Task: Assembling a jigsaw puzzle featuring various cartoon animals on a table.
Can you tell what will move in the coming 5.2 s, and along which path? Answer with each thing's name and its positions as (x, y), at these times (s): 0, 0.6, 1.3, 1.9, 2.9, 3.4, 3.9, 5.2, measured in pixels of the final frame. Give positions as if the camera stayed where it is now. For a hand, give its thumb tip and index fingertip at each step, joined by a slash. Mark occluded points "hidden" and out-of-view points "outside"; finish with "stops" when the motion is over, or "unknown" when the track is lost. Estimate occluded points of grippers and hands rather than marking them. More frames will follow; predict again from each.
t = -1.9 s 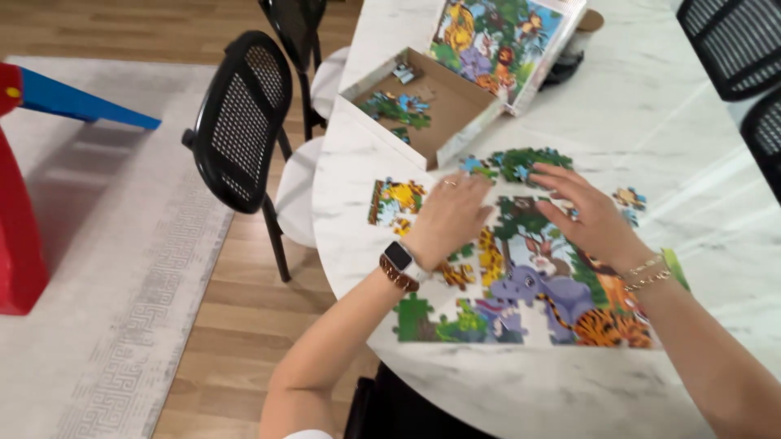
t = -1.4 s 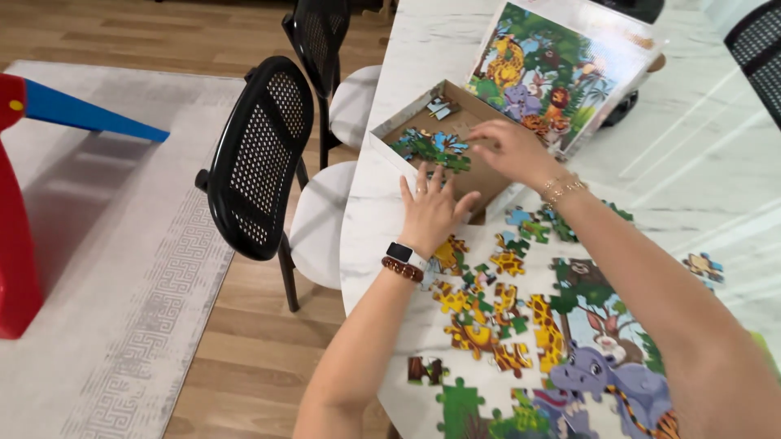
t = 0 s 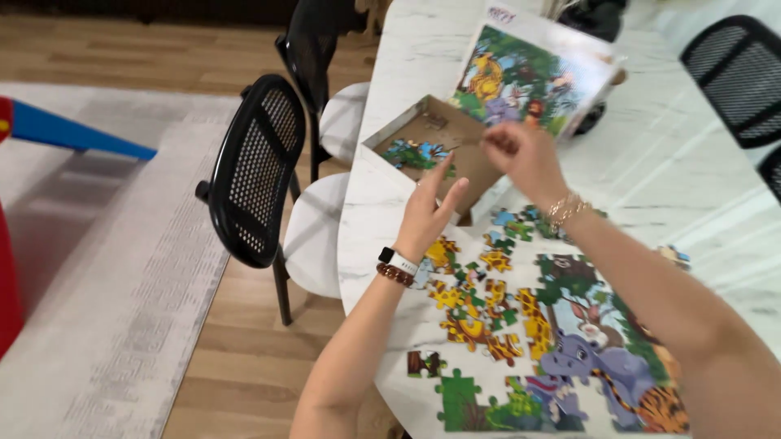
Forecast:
pale blue puzzle piece with tree trunk: (486, 141) (699, 346) (737, 334) (711, 331) (720, 336) stops
corner puzzle piece with maroon plant: hidden hidden hidden hidden hidden hidden (435, 128) (477, 130)
left hand: (464, 181)/(452, 153) (656, 346)/(674, 348) (731, 434)/(714, 391) outside/(725, 385) (722, 357)/(694, 294) (499, 246)/(476, 212) (480, 221)/(467, 222) (462, 197)/(456, 196)
right hand: (487, 145)/(488, 138) (704, 344)/(699, 328) (740, 325)/(732, 312) (707, 330)/(702, 310) outside/(779, 316) (680, 260)/(663, 256) (451, 139)/(449, 127) (473, 135)/(472, 140)

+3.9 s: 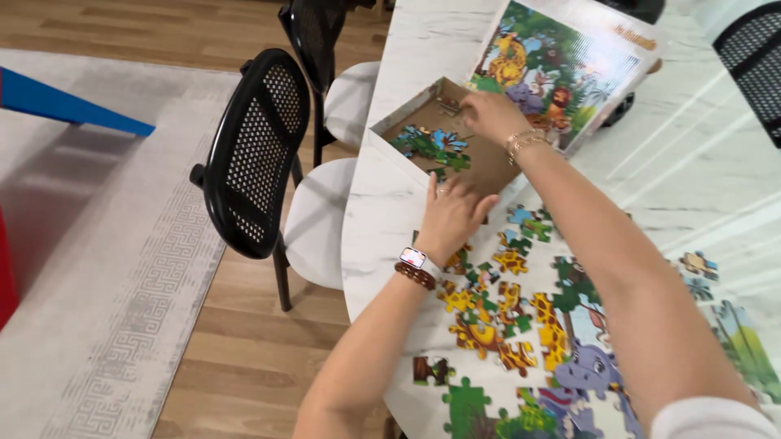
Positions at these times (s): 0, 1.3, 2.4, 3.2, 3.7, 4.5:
corner puzzle piece with maroon plant: (448, 106) (493, 108) (402, 159) (551, 243) outside outside
green foliage puzzle piece: hidden hidden (440, 136) (745, 369) outside outside
left hand: (494, 201)/(479, 203) (477, 176)/(470, 175) (409, 159)/(408, 160) (543, 243)/(539, 250) outside outside
right hand: (464, 119)/(462, 106) (489, 112)/(488, 119) (448, 148)/(446, 136) (735, 384)/(726, 376) outside outside

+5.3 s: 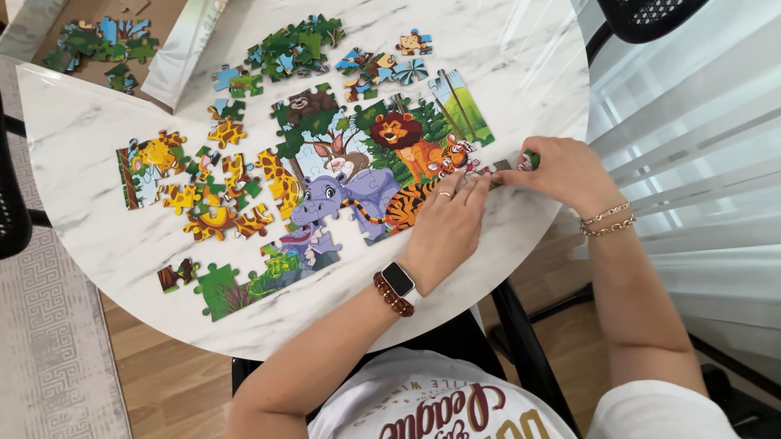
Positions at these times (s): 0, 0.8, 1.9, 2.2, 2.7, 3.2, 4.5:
green foliage puzzle piece: (530, 160) (508, 149) (487, 151) (478, 158) (462, 168) (442, 181) hidden
left hand: (476, 209)/(482, 175) (494, 220)/(484, 180) (500, 223)/(482, 178) (498, 220)/(483, 176) (481, 419)/(497, 380) unknown
right hand: (498, 180)/(531, 172) (512, 153)/(502, 140) (489, 166)/(487, 148) (500, 172)/(483, 159) (461, 191)/(460, 155) (378, 226)/(364, 197) (188, 50)/(186, 25)

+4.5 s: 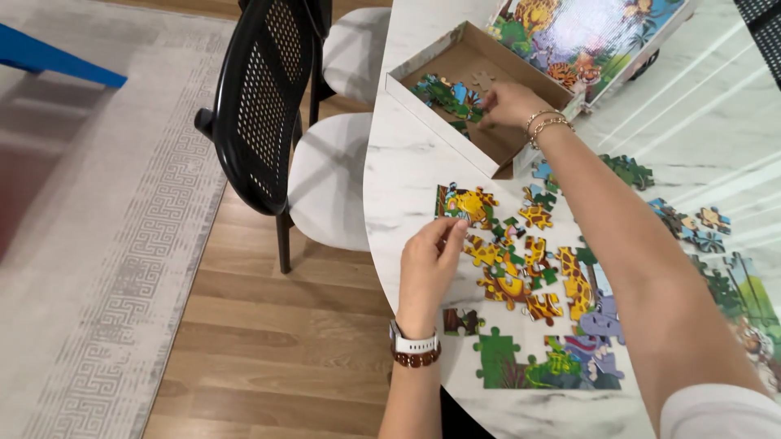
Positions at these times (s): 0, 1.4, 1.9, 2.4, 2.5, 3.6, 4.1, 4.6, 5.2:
dark green edge puzzle piece: hidden (507, 91) (576, 161) (466, 166) (463, 168) (465, 160) stops
green grass corner puzzle piece: hidden hidden hidden hidden hidden (440, 91) (436, 79) (474, 139) (510, 215)
blue puzzle piece with brown monkey tail: hidden hidden hidden hidden hidden hidden (447, 95) (477, 159) (469, 215)
left hand: (463, 222)/(461, 225) (463, 229)/(463, 227) (457, 236)/(456, 230) (479, 260)/(460, 224) (480, 260)/(461, 225) (460, 224)/(460, 211) (462, 222)/(464, 214) (462, 222)/(460, 200) (454, 222)/(457, 220)
right hand: (479, 123)/(486, 106) (518, 93)/(508, 86) (580, 160)/(565, 152) (466, 162)/(462, 155) (462, 156)/(457, 154) (439, 100)/(449, 82) (447, 81)/(452, 78) (493, 135)/(487, 131) (539, 227)/(533, 225)

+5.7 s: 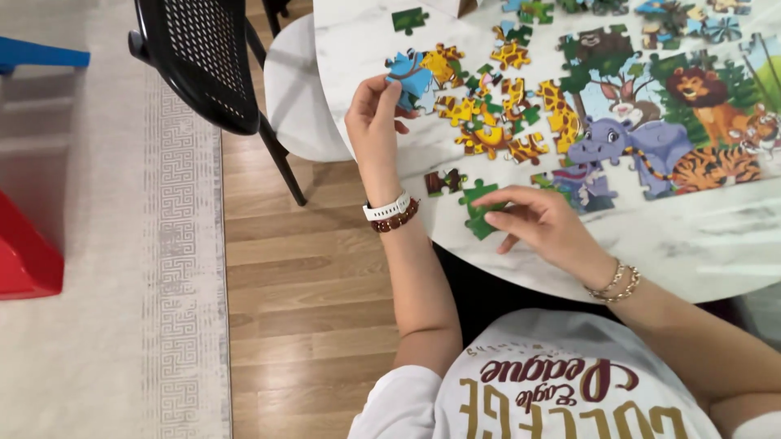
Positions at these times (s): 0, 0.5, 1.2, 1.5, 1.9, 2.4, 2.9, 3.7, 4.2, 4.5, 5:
green grass corner puzzle piece: (483, 219) (456, 222) (452, 223) (447, 230) (436, 229) stops
blue puzzle piece with brown monkey tail: (410, 73) (366, 99) (399, 93) (407, 90) (411, 87) (465, 118) (501, 105) (498, 149) (495, 147) (537, 132) outside
blue puzzle piece with green leaves: (406, 98) (356, 128) (384, 119) (392, 115) (394, 104) (419, 100) (443, 96) (452, 95) (449, 82) (509, 92) outside
left hand: (393, 82)/(395, 82) (351, 105)/(354, 104) (380, 98)/(385, 97) (387, 96)/(391, 95) (394, 94)/(396, 92) (441, 121)/(439, 115) (422, 113)/(435, 92) (443, 116)/(442, 91) (434, 105)/(432, 95) (471, 136)/(466, 120) (626, 182)/(630, 150)
right hand: (490, 217)/(479, 202) (465, 224)/(452, 205) (460, 229)/(451, 210) (455, 233)/(449, 212) (451, 277)/(444, 235) (471, 145)/(475, 139) (513, 111)/(508, 105) (461, 131)/(462, 128) (466, 114)/(458, 114) (509, 112)/(510, 108) outside

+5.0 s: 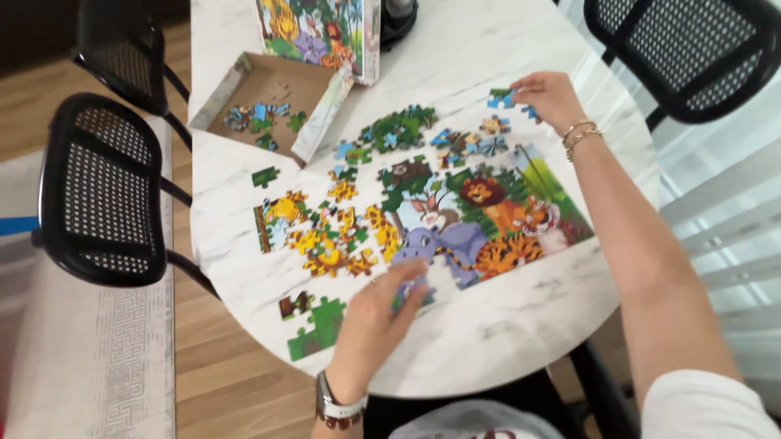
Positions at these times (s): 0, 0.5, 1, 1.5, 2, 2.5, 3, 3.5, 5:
blue puzzle piece with brown monkey tail: (533, 112) (509, 111) (512, 108) (527, 91) (489, 100) (430, 222) (406, 225) (441, 182) (485, 125)
left hand: (422, 290)/(420, 264) (470, 267)/(470, 242) (459, 265)/(457, 237) (454, 266)/(453, 238) (451, 265)/(447, 240) (435, 247)/(431, 236) (402, 248)/(417, 245) (394, 250)/(412, 243) (448, 266)/(455, 258)
right hand: (513, 96)/(511, 86) (493, 104)/(490, 94) (495, 109)/(487, 98) (513, 79)/(506, 82) (492, 88)/(474, 74) (432, 204)/(413, 202) (433, 225)/(426, 220) (468, 183)/(461, 183) (501, 126)/(502, 118)

